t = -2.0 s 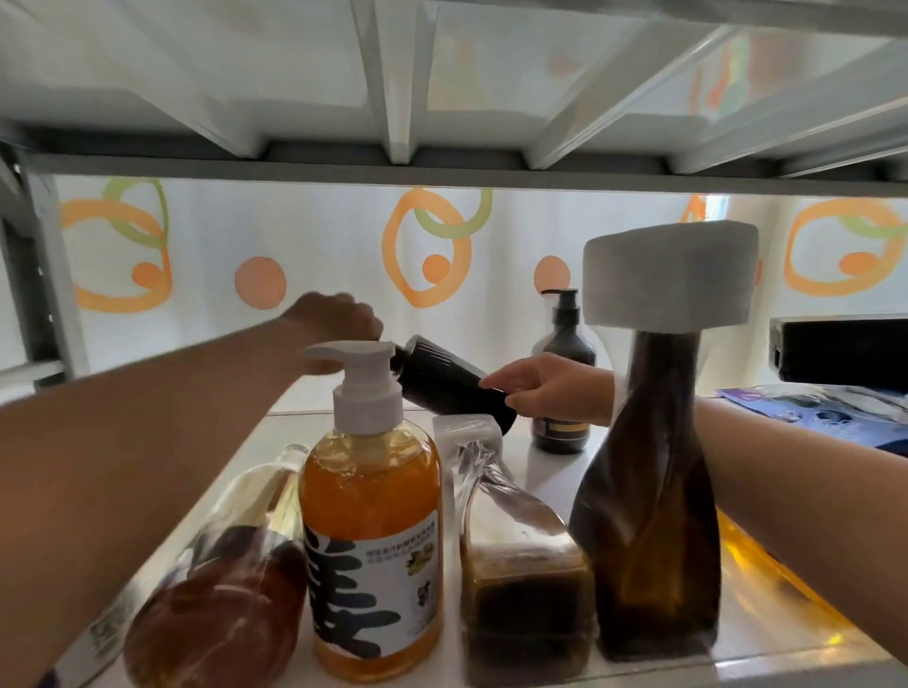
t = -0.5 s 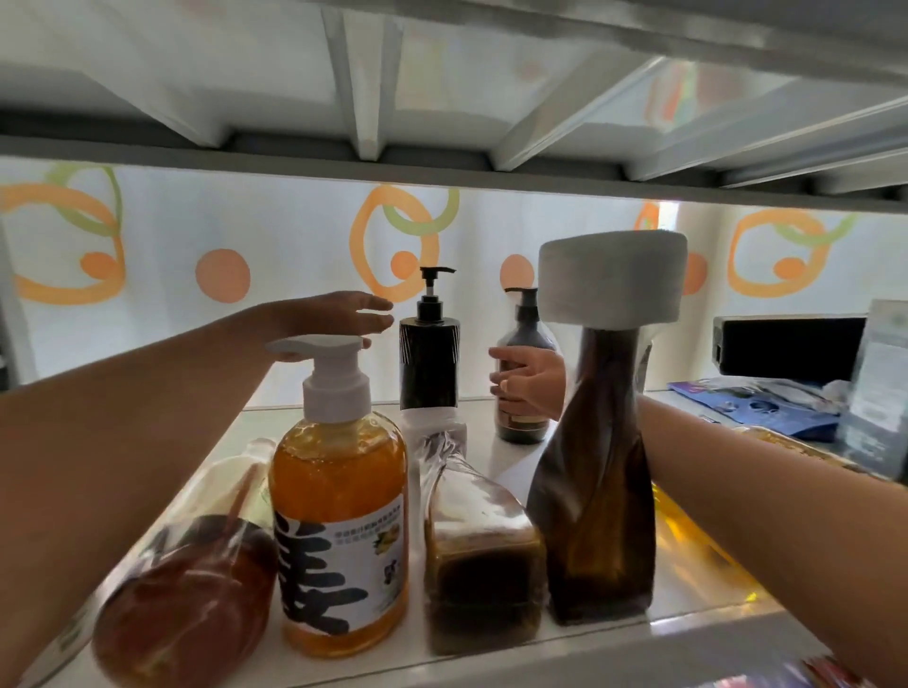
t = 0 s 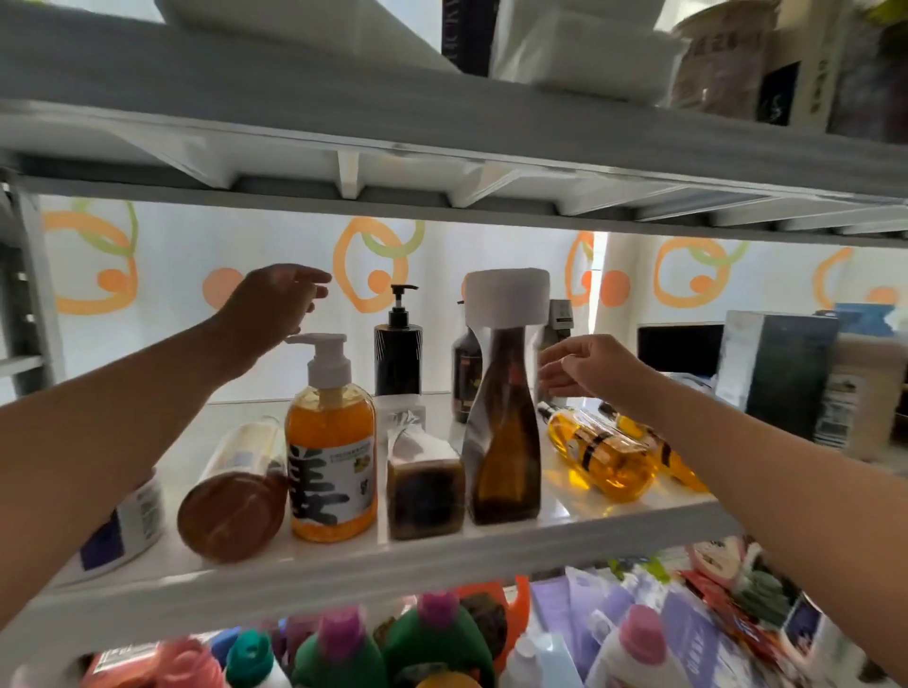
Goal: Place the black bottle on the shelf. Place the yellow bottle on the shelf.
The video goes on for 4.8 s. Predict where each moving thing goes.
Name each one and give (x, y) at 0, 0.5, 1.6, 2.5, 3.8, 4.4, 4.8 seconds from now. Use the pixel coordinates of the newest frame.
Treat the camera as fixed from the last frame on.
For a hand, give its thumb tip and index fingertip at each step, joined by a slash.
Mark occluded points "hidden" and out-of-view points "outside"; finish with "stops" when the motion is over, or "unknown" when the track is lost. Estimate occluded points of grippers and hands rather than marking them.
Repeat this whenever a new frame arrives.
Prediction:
yellow bottle with black cap: (670, 454) (670, 454) (681, 467) (664, 403) (686, 402) (684, 401) (703, 413)
left hand: (312, 276)/(333, 278) (560, 325)/(576, 316) (688, 416)/(677, 418) (722, 432)/(656, 407) (733, 452)/(666, 409) (726, 457)/(658, 411) (685, 463)/(687, 424)
right hand: (570, 368)/(543, 368) (666, 396)/(646, 391) (673, 432)/(697, 438) (689, 422)/(704, 423) (670, 466)/(706, 443) (670, 470)/(695, 442) (678, 474)/(748, 426)

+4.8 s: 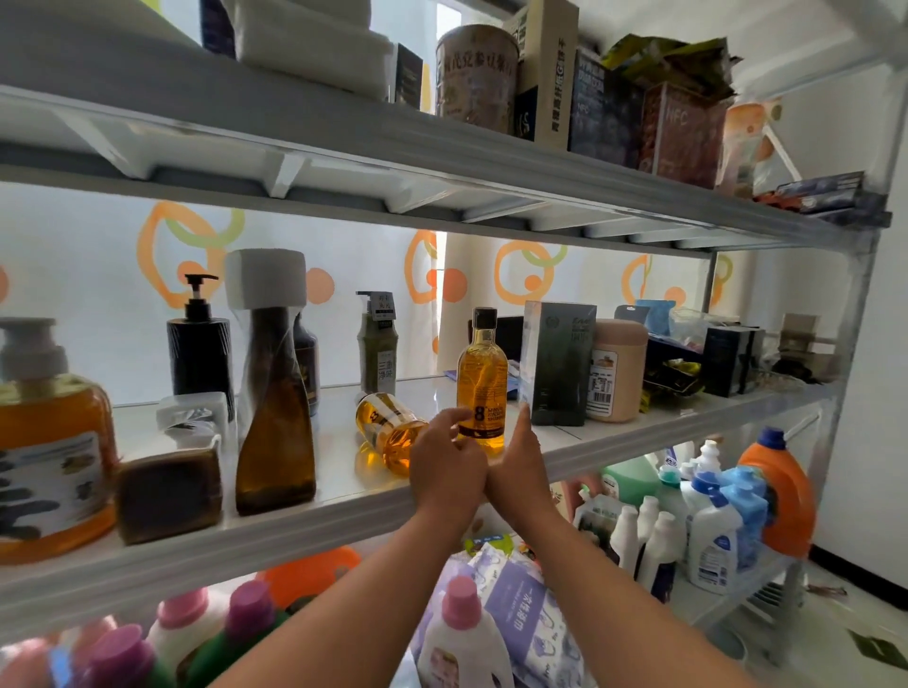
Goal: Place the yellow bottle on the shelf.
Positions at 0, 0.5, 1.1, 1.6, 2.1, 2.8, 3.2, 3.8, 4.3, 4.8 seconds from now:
yellow bottle with black cap: (389, 428) (384, 419) (381, 421) (389, 398) (413, 396) (421, 394) stops
left hand: (459, 434)/(464, 399) (386, 420)/(370, 431) (406, 413)/(382, 435) (420, 439)/(376, 409) (428, 451)/(386, 410) (431, 438)/(388, 416) (433, 443)/(387, 412) (438, 451)/(395, 447) (437, 451)/(399, 448) (380, 470)/(378, 464)
right hand: (458, 446)/(521, 398) (402, 418)/(415, 411) (384, 437)/(411, 416) (389, 450)/(434, 417) (400, 459)/(429, 429) (398, 476)/(447, 421) (402, 470)/(447, 418) (460, 434)/(494, 424) (460, 440)/(489, 428) (418, 461)/(442, 445)

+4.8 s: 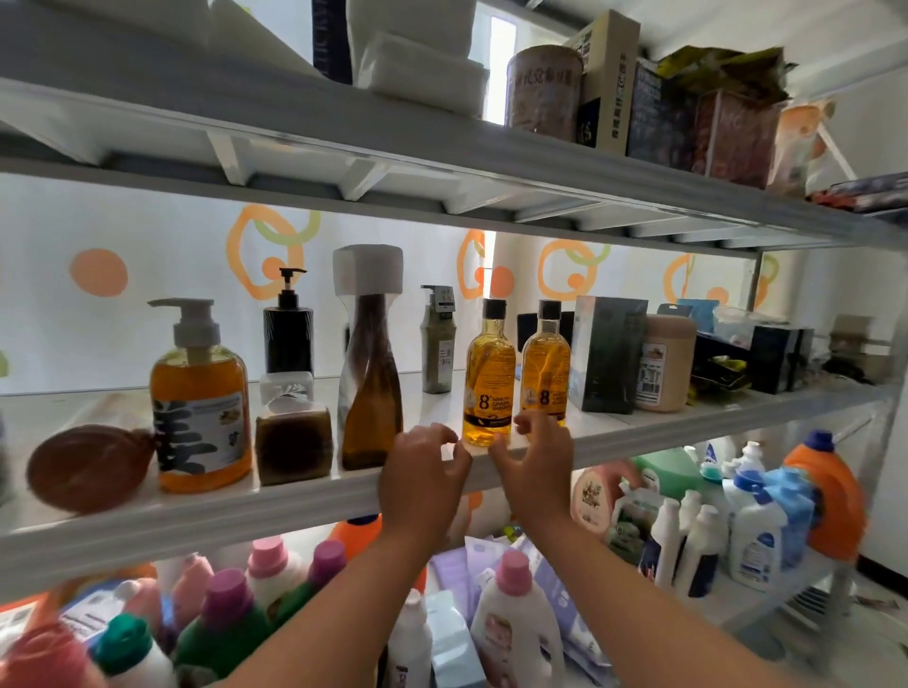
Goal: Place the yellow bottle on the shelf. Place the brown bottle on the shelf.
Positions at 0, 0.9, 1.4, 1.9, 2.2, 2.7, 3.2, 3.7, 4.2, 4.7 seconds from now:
brown bottle with foam-wrapped top: (370, 372) (376, 365) (415, 362) (431, 361) (430, 359) (423, 368) stops
brown bottle with foam-wrapped top: (292, 433) (292, 433) (292, 433) (292, 433) (292, 433) (302, 426) (319, 412) (328, 404) (339, 376) (354, 367)
left hand: (462, 437)/(458, 433) (365, 404)/(351, 397) (401, 397)/(396, 395) (412, 398)/(409, 394) (402, 398)/(402, 389) (243, 422)/(252, 446) (282, 412)/(296, 459) (314, 406)/(318, 446) (327, 427)/(329, 426) (341, 454)/(326, 428)
right hand: (493, 432)/(513, 419) (346, 422)/(395, 405) (390, 424)/(431, 400) (410, 413)/(448, 391) (400, 422)/(459, 389) (251, 423)/(305, 386) (281, 425)/(329, 392) (296, 438)/(342, 394) (306, 446)/(353, 399) (329, 446)/(363, 415)

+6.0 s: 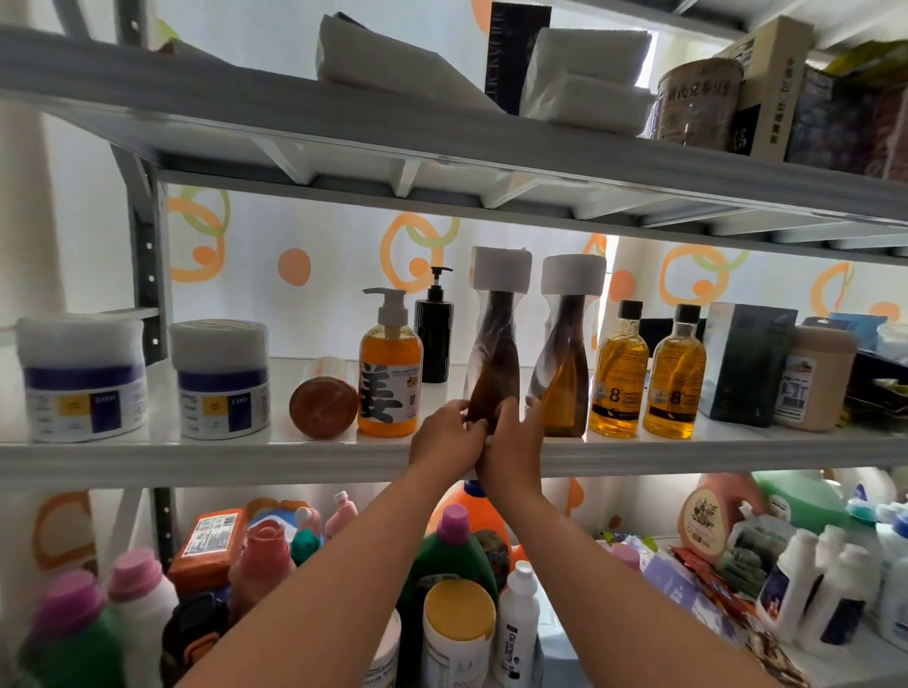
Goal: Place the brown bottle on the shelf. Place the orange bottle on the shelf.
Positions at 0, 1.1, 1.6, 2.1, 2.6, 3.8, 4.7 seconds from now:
orange pump bottle with white label: (389, 377) (394, 372) (426, 374) (428, 373) (422, 378) stops
amber pump bottle with gold label: (325, 401) (325, 401) (325, 401) (325, 401) hidden (333, 378) (347, 368)
left hand: (484, 414)/(475, 402) (397, 398)/(375, 358) (426, 402)/(409, 374) (427, 407)/(409, 380) (357, 361)/(334, 353) (327, 378)/(319, 405) (342, 412)/(325, 399)
right hand: (479, 424)/(495, 400) (400, 415)/(420, 401) (424, 420)/(447, 400) (421, 428)/(454, 392) (365, 379)/(387, 378) (334, 379)/(348, 401) (349, 417)/(371, 392)

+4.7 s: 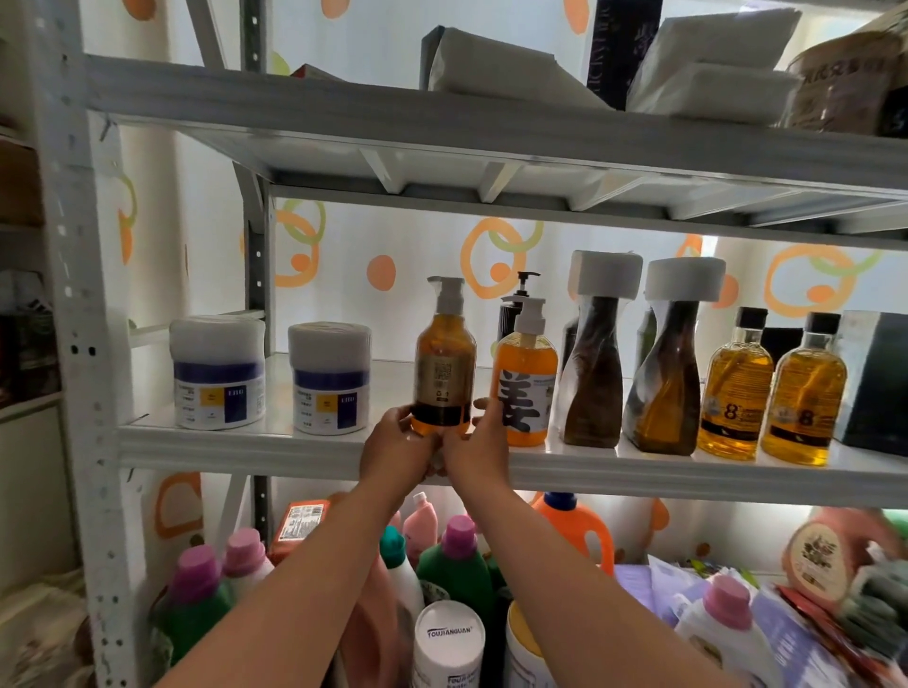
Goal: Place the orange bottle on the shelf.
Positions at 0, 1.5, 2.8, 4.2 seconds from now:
left hand: (441, 416)/(421, 401) (443, 441)/(414, 393) (445, 449)/(440, 406) (434, 430)/(439, 405)
right hand: (447, 420)/(467, 397) (425, 416)/(448, 392) (414, 442)/(449, 384) (418, 416)/(452, 389)

